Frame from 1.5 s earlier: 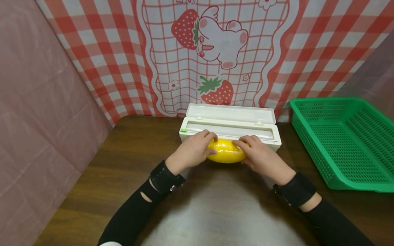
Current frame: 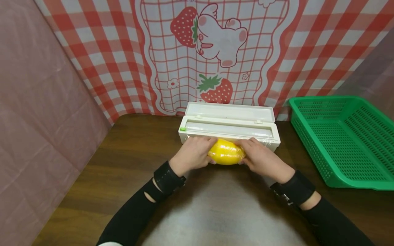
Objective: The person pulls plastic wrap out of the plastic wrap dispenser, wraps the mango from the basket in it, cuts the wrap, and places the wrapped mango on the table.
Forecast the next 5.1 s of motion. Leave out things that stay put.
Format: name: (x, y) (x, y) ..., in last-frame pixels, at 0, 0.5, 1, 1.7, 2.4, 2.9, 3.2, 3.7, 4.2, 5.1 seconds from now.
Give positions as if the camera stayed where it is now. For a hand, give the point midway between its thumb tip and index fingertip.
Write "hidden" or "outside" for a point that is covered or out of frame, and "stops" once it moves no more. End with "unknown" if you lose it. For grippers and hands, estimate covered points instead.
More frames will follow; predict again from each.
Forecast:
yellow mango: (226, 152) (226, 154) (225, 155) (226, 156) (225, 157) (225, 156) (224, 156) (222, 158) stops
clear plastic wrap sheet: (226, 147) (225, 149) (225, 150) (226, 151) (224, 153) (225, 152) (224, 152) (200, 154) stops
left hand: (219, 152) (219, 153) (218, 155) (219, 153) (217, 156) (217, 154) (214, 145) (197, 131) (193, 131) (192, 130)
right hand: (240, 152) (239, 153) (238, 154) (238, 154) (240, 157) (242, 157) (242, 157) (235, 146) (213, 136) (186, 130)

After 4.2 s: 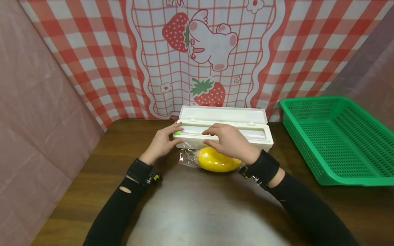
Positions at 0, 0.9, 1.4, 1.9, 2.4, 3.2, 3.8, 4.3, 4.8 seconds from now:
right hand: (207, 139) (180, 133) (181, 135) (184, 134) (185, 134) (185, 133) (187, 134) (191, 133) (195, 133)

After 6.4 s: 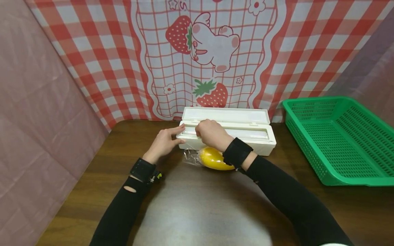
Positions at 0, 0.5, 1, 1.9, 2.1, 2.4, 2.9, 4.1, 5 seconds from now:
right hand: (204, 135) (222, 135) (225, 137) (234, 138) (237, 138) (245, 139) (251, 140) (269, 141) (273, 141)

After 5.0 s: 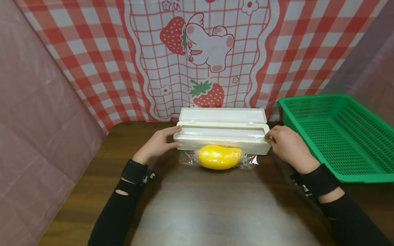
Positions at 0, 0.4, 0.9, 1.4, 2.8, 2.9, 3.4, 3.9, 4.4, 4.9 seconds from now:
left hand: (185, 136) (205, 143) (217, 156) (218, 159) (222, 160) (222, 160) (222, 152) (214, 144) (215, 140) (208, 144)
right hand: (270, 140) (240, 145) (228, 153) (226, 158) (223, 161) (224, 161) (222, 162) (222, 159) (219, 160) (216, 163)

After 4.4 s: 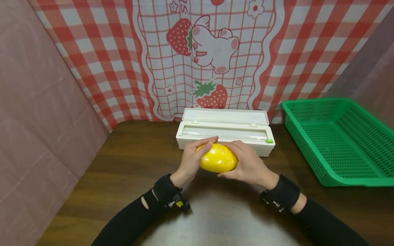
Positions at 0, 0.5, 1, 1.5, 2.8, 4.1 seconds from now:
yellow mango: (218, 158) (216, 161) (214, 162) (214, 163) (223, 166) (234, 161)
clear plastic wrap sheet: (218, 158) (216, 161) (214, 162) (214, 163) (224, 165) (235, 160)
left hand: (218, 140) (211, 144) (209, 146) (210, 147) (229, 165) (234, 163)
right hand: (222, 160) (219, 163) (217, 164) (217, 164) (222, 156) (251, 139)

